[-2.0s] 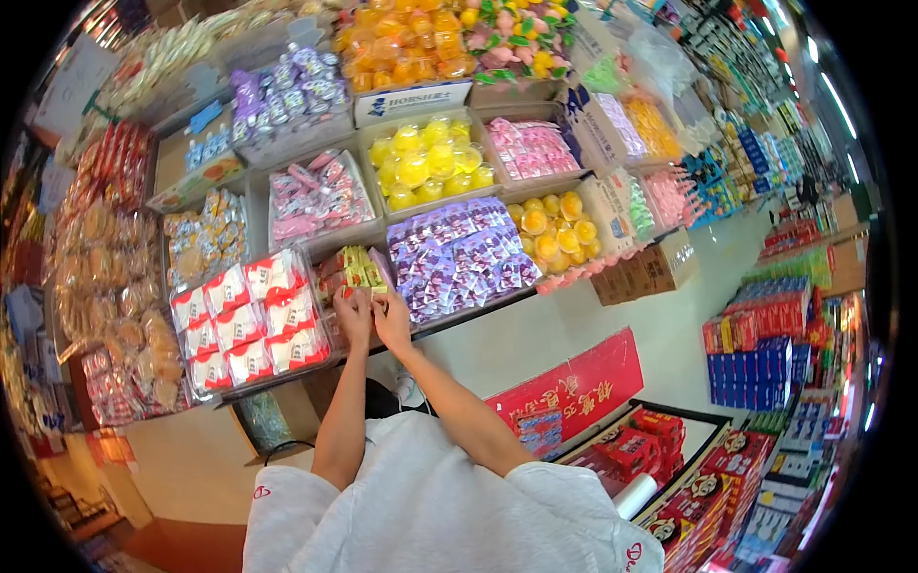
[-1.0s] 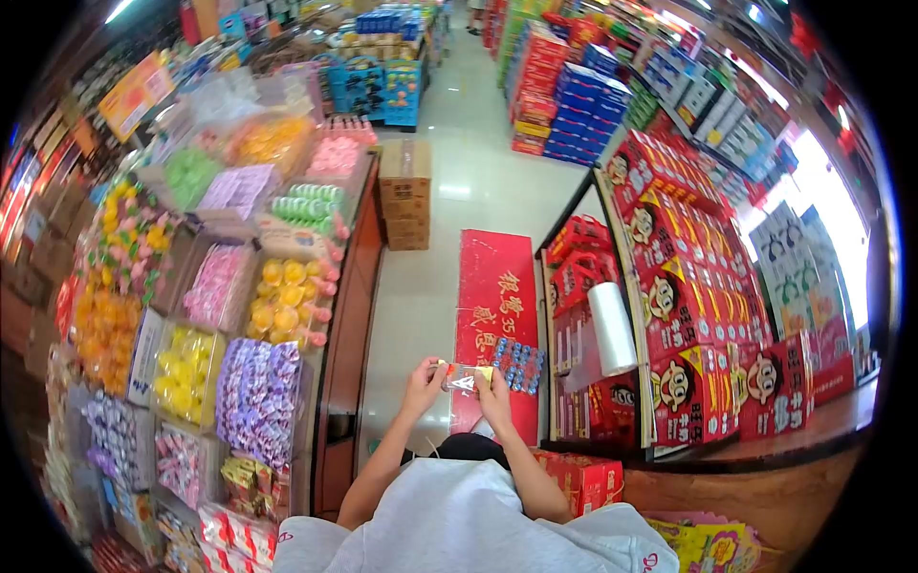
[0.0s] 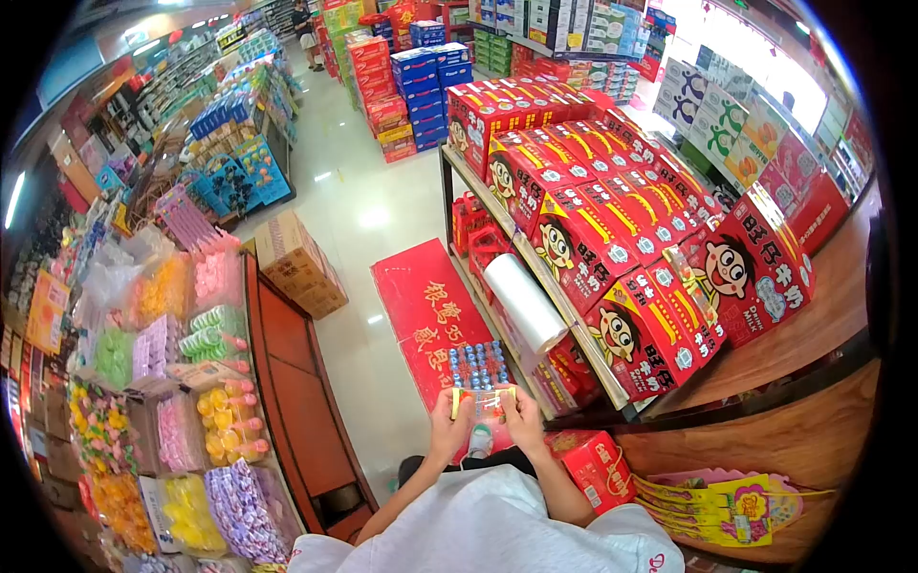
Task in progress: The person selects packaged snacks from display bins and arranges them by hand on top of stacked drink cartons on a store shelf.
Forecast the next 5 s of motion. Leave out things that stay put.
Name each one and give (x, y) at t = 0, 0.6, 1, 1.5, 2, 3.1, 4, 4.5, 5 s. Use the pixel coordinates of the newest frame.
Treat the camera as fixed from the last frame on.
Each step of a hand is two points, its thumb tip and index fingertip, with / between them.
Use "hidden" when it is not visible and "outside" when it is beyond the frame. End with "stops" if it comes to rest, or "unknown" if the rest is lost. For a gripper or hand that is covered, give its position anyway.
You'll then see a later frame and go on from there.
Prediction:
yellow-edged snack packet: (483, 404) (569, 356) (682, 296) (695, 284) (696, 285) (703, 295) stops
left hand: (468, 399)/(467, 395) (547, 359)/(543, 344) (674, 300)/(665, 278) (679, 300)/(686, 276) (681, 302)/(689, 280) (443, 374)/(443, 367) (270, 542)/(269, 536) outside outside
right hand: (503, 397)/(496, 393) (572, 368)/(594, 351) (684, 311)/(692, 301) (690, 296)/(698, 294) (690, 302)/(703, 299) (459, 375)/(456, 370) (298, 543)/(286, 541) outside outside

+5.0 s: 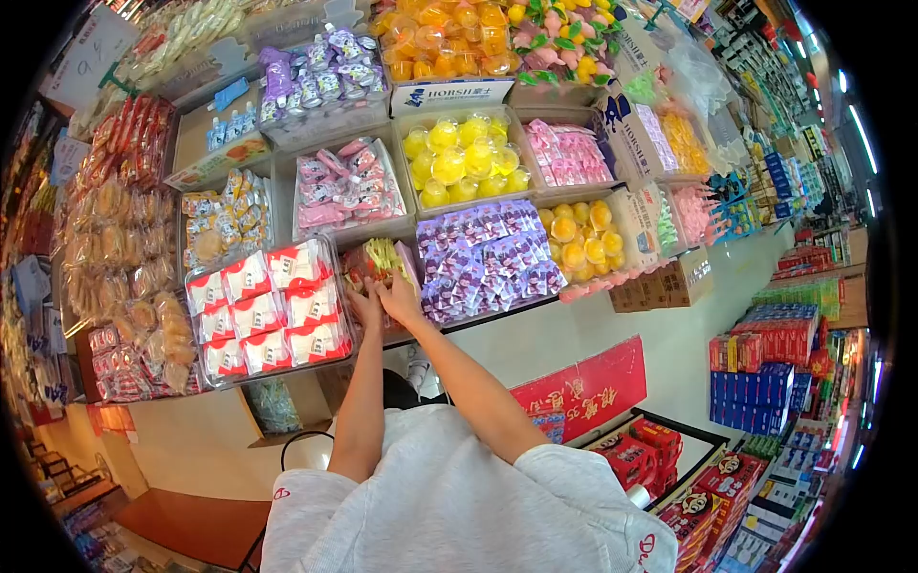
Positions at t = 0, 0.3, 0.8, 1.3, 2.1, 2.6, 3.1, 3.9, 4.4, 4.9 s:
yellow-edged snack packet: hidden hidden (367, 264) (496, 307) (599, 468) (601, 518) outside outside hidden hidden
left hand: (369, 278)/(343, 283) (377, 279)/(350, 284) (387, 285)/(357, 272) (471, 304)/(480, 292) (600, 464)/(598, 454) (601, 513)/(602, 506) outside outside unknown
right hand: (376, 283)/(386, 274) (378, 273)/(389, 251) (364, 260)/(370, 247) (504, 321)/(502, 318) (597, 476)/(596, 473) (602, 526)/(600, 522) outside outside unknown

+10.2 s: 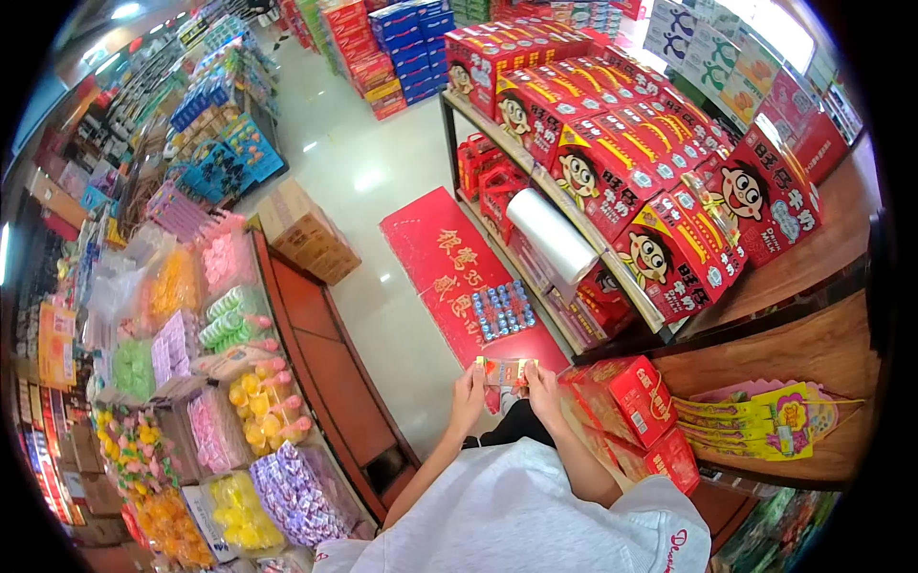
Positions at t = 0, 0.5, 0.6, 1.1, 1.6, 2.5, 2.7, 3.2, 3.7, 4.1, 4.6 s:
yellow-edged snack packet: (505, 372) (645, 259) (675, 239) (712, 207) (714, 205) (721, 212) stops
left hand: (482, 367)/(492, 376) (629, 253)/(629, 257) (664, 235)/(659, 235) (701, 207)/(697, 195) (704, 215)/(702, 193) (493, 309)/(488, 302) (443, 342)/(437, 338) (347, 477)/(342, 476) (341, 562)/(340, 557) stops
right hand: (530, 362)/(516, 378) (661, 266)/(659, 264) (686, 250)/(691, 246) (720, 221)/(728, 224) (717, 214)/(725, 219) (527, 314)/(520, 309) (486, 344)/(480, 341) (389, 477)/(383, 478) (346, 559)/(340, 559) (342, 558)/(333, 550) (332, 556)/(332, 551)

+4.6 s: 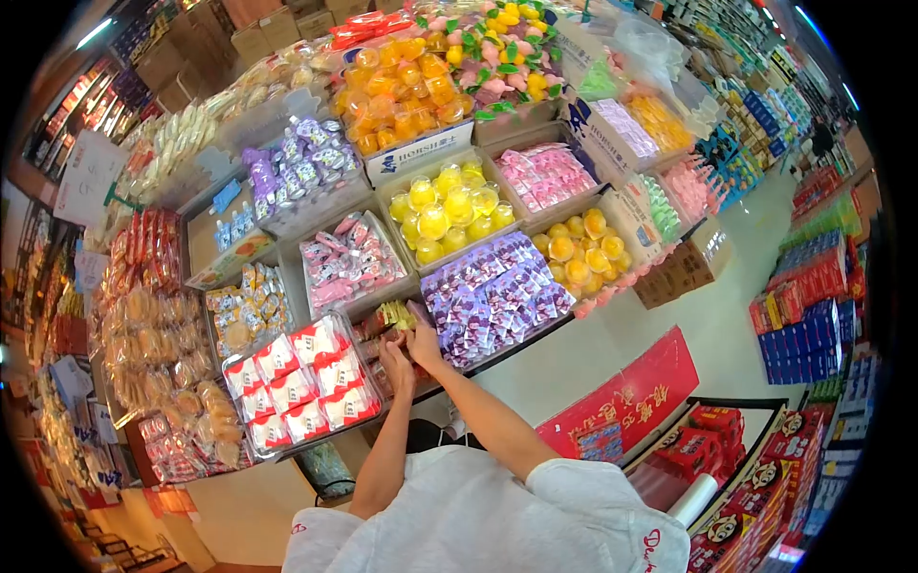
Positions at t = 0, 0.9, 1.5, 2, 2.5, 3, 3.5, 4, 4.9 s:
yellow-edged snack packet: (393, 337) (603, 431) (655, 502) (682, 559) outside outside stops
left hand: (392, 343)/(394, 337) (601, 406)/(590, 417) (662, 483)/(648, 487) (694, 544)/(684, 546) outside outside (695, 565)/(702, 562) (640, 475)/(646, 466) (485, 347)/(477, 337)
right hand: (407, 329)/(410, 327) (609, 439)/(595, 440) (655, 511)/(640, 511) (677, 567)/(670, 566) outside outside outside (660, 501)/(662, 495) (511, 389)/(504, 380)

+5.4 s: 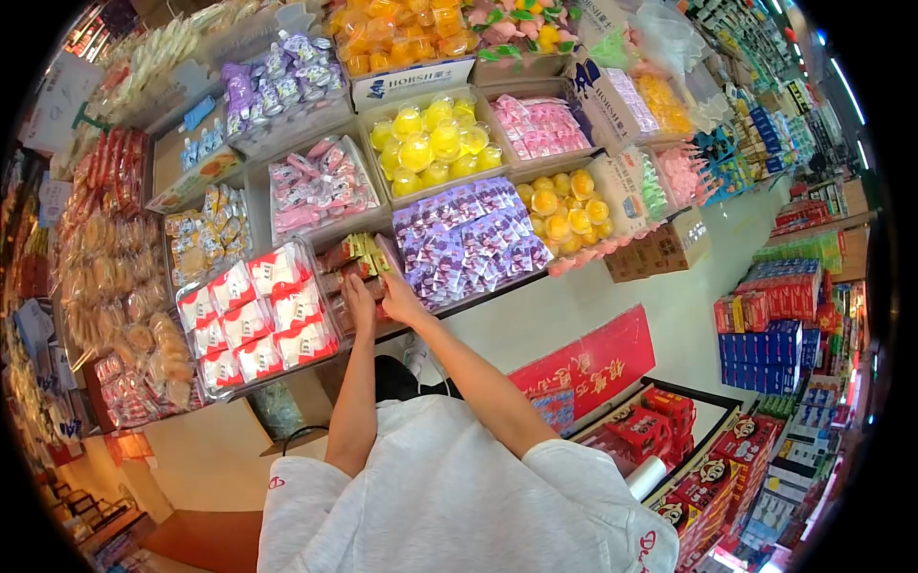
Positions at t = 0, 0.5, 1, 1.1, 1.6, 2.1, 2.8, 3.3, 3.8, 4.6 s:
yellow-edged snack packet: hidden (359, 268) (395, 272) (415, 276) (496, 325) (566, 380) (625, 486) (634, 549) outside outside
left hand: (355, 276)/(353, 274) (348, 270)/(352, 272) (373, 265)/(379, 272) (393, 267)/(397, 276) (471, 308)/(466, 328) (558, 363)/(542, 382) (628, 474)/(610, 479) (642, 543)/(633, 540) outside outside
right hand: (387, 290)/(380, 271) (367, 268)/(379, 257) (405, 275)/(411, 273) (428, 282)/(429, 283) (513, 326)/(500, 327) (579, 386)/(563, 395) (630, 496)/(624, 489) (633, 557)/(630, 552) outside outside

